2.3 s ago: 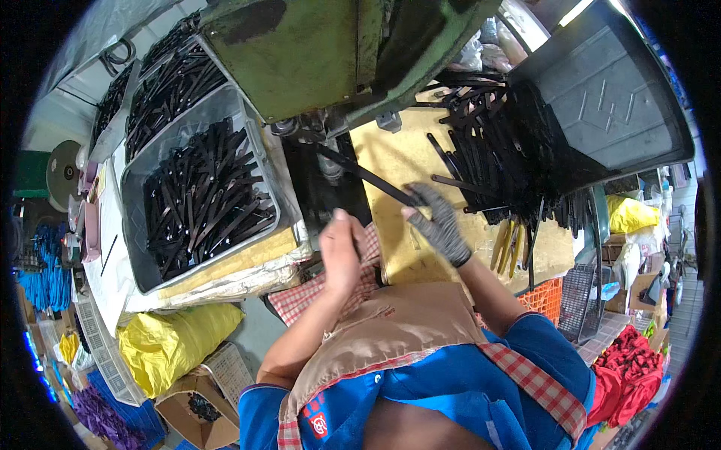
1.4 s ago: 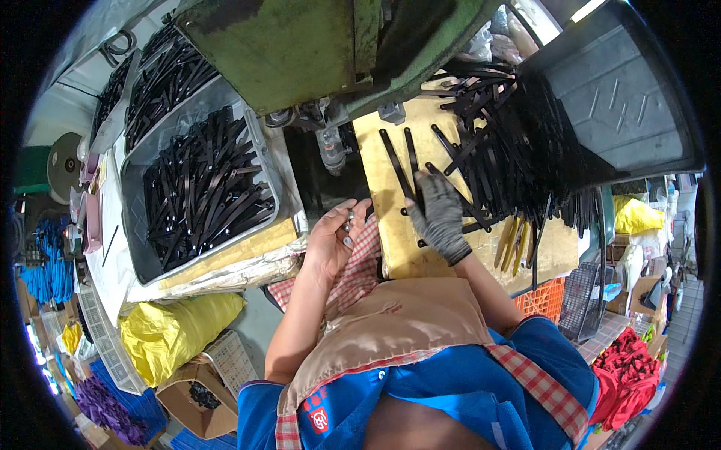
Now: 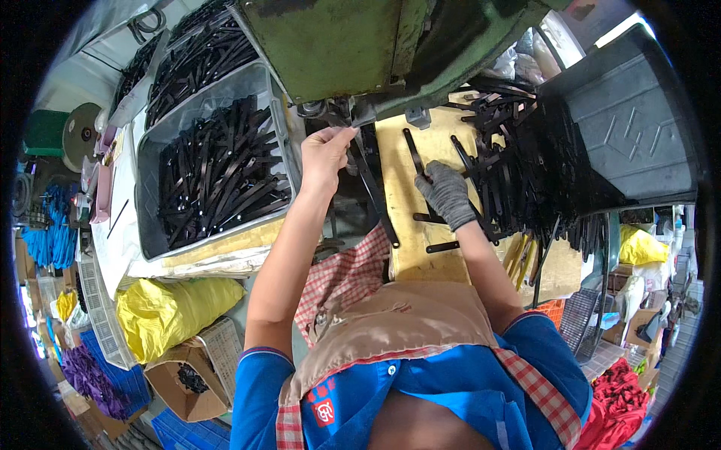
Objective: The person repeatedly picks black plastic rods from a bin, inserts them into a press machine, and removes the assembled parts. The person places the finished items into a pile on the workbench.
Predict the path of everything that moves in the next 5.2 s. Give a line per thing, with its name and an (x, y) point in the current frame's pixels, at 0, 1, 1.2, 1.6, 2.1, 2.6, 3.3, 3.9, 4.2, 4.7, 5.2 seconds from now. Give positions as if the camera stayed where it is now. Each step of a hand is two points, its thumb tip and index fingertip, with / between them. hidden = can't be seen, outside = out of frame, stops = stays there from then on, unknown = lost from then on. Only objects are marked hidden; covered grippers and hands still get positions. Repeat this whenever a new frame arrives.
black flat rod: (376, 193) (359, 191) (358, 186) (256, 175) hidden hidden hidden hidden hidden hidden hidden
black flat rod: (418, 165) (399, 169) (396, 170) (274, 134) hidden hidden hidden hidden hidden hidden hidden
black flat rod: (442, 219) (442, 219) (442, 219) (451, 222) (420, 154) (419, 168) (386, 186) (386, 186) (386, 186) (376, 191) (359, 196)
black flat rod: hidden hidden hidden hidden hidden hidden hidden (416, 165) (419, 157) (391, 171) (389, 178)
left hand: (351, 128)/(349, 138) (362, 205)/(372, 231) (363, 202)/(373, 227) (259, 181)/(282, 183) (343, 187)/(356, 190) (341, 128)/(345, 130) (346, 131)/(348, 134) (316, 153)/(326, 150) (329, 194)/(340, 193) (365, 191)/(384, 206) (371, 206)/(383, 231)
right hand: (416, 180)/(430, 173) (412, 179)/(405, 180) (410, 180)/(400, 182) (457, 226)/(462, 209) (426, 148)/(430, 151) (420, 165)/(424, 164) (466, 165)/(492, 154) (409, 197)/(417, 168) (428, 176)/(438, 168) (411, 186)/(412, 182) (407, 200)/(405, 203)

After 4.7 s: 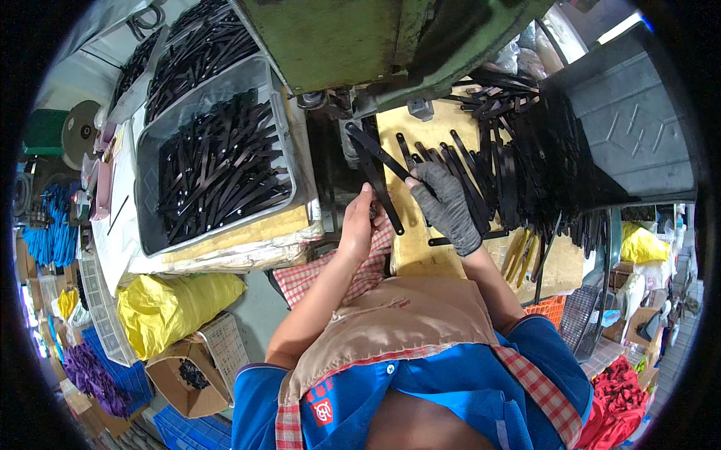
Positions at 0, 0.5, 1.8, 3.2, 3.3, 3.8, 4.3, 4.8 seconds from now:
black flat rod: (377, 184) (360, 189) hidden hidden hidden hidden hidden hidden
black flat rod: (412, 166) (412, 166) (373, 170) (387, 178) (387, 178) (387, 178) (372, 186) (247, 173)
black flat rod: hidden hidden hidden (435, 158) (444, 151) (411, 144) (401, 164) (240, 153)
left hand: (366, 185)/(385, 200) (372, 200)/(384, 225) (333, 144)/(343, 141) (329, 168)/(339, 167) (332, 173)/(342, 173) (375, 177)/(392, 196) (381, 195)/(391, 216) (280, 176)/(292, 172)
right hand: (412, 180)/(414, 176) (408, 194)/(407, 197) (392, 199)/(394, 188) (445, 170)/(452, 164) (450, 160)/(454, 156) (417, 142)/(416, 141) (423, 174)/(414, 172) (445, 174)/(454, 168)

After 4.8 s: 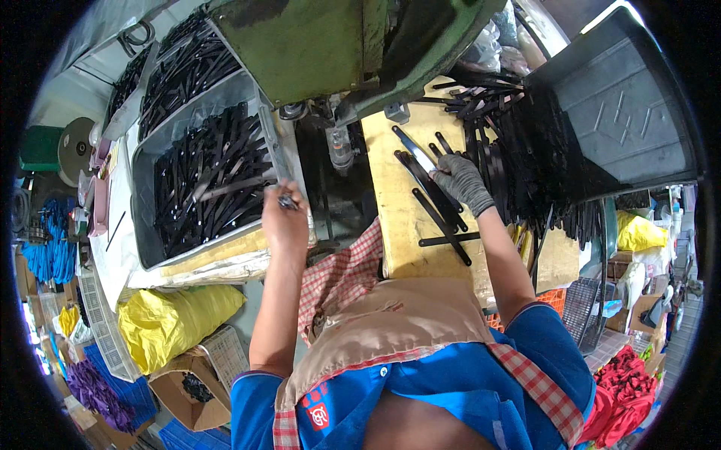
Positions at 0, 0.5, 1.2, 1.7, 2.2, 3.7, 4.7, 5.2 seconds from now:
black flat rod: (421, 157) (400, 149) (377, 178) (369, 195) (355, 191) hidden hidden hidden
black flat rod: hidden hidden (429, 152) (380, 173) (377, 172) hidden hidden hidden
black flat rod: hidden hidden hidden hidden hidden (392, 161) (364, 191) (357, 195)
left hand: (271, 187)/(282, 182) (332, 173)/(335, 177) (310, 143)/(322, 151) (362, 183)/(379, 203) (367, 208)/(379, 230) (326, 137)/(331, 138) (355, 190)/(378, 205) (366, 207)/(378, 222)
right hand: (433, 176)/(441, 170) (381, 142)/(386, 139) (436, 159)/(436, 158) (403, 185)/(406, 182) (403, 193)/(407, 194) (379, 171)/(381, 167) (392, 192)/(396, 201) (387, 196)/(392, 206)

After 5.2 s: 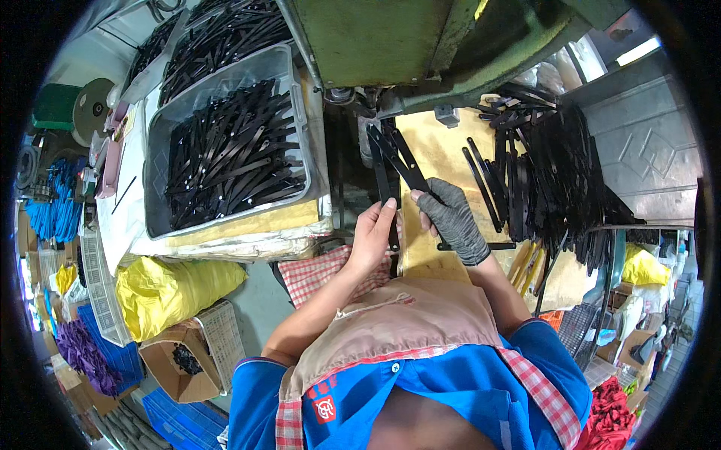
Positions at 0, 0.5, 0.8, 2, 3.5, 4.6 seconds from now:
black flat rod: (383, 189) (380, 187) (268, 162) hidden hidden hidden
black flat rod: (402, 170) (402, 172) (287, 132) hidden hidden hidden
black flat rod: (412, 168) (419, 178) (402, 178) (388, 185) hidden hidden
black flat rod: (479, 246) (479, 246) (479, 246) (479, 246) (443, 208) (388, 190)
black flat rod: hidden hidden hidden hidden (480, 183) (457, 183)
left hand: (391, 202)/(401, 219) (386, 202)/(391, 228) (275, 169)/(300, 176) (347, 121)/(354, 127) (338, 185)/(346, 175) (369, 119)/(376, 126)
right hand: (415, 195)/(418, 205) (417, 197)/(419, 208) (407, 183)/(397, 194) (448, 153)/(450, 153) (444, 219)/(451, 212) (454, 197)/(472, 192)

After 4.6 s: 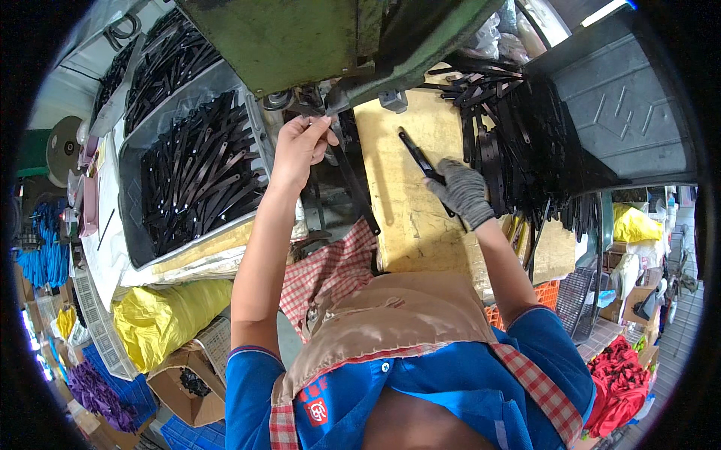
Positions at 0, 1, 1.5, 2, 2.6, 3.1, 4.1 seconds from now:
black flat rod: (355, 186) (355, 184) (352, 188) (233, 165) hidden hidden hidden
black flat rod: hidden (405, 135) (380, 154) (242, 123) hidden hidden hidden
black flat rod: hidden hidden hidden hidden (429, 104) (388, 112) (332, 181)
black flat rod: (426, 168) (418, 170) (408, 173) (408, 173) (408, 173) (408, 173) (438, 151)
left hand: (326, 117)/(334, 122) (339, 179)/(364, 191) (367, 202)/(377, 220) (253, 168)/(276, 169) (328, 190)/(338, 186) (308, 165)/(327, 171) (291, 145)/(305, 151)
right hand: (426, 182)/(445, 175) (417, 133)/(416, 126) (412, 161)/(403, 159) (434, 182)/(447, 172) (398, 126)/(391, 122) (352, 115)/(348, 116) (434, 152)/(438, 157)

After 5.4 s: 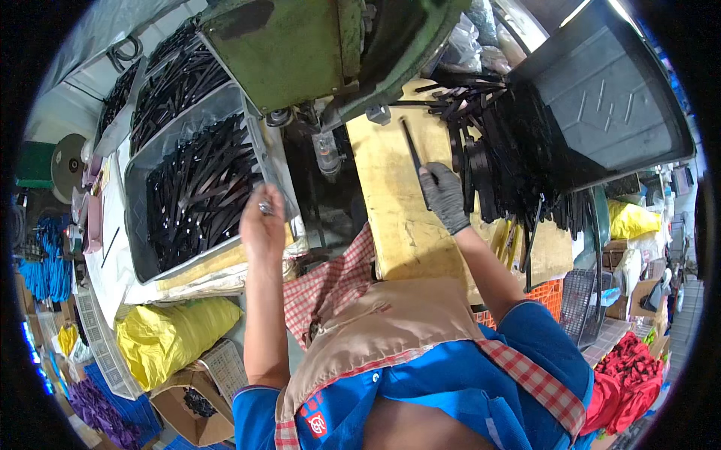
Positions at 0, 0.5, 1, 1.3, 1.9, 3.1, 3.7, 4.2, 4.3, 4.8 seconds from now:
black flat rod: (416, 161) (376, 155) (364, 178) (357, 191) stops
bunch of black flat rods: hidden (480, 181) (492, 186) (493, 182) (485, 167) (499, 158) (466, 165) (436, 176) (429, 179) (422, 184)
left hand: (255, 195)/(266, 189) (305, 187)/(317, 184) (322, 139)/(326, 143) (306, 135)/(313, 132) (303, 212)/(299, 210) (378, 202)/(375, 207) (363, 201)/(364, 207) (312, 238)/(320, 242) (308, 245)/(317, 248) (315, 225)/(327, 227)
right hand: (424, 173)/(426, 171) (369, 148)/(374, 147) (452, 200)/(475, 187) (458, 189)/(491, 181) (451, 178)/(480, 166) (447, 180)/(467, 161) (421, 188)/(423, 166) (401, 211)/(411, 186) (402, 217)/(414, 189) (429, 180)/(436, 176)

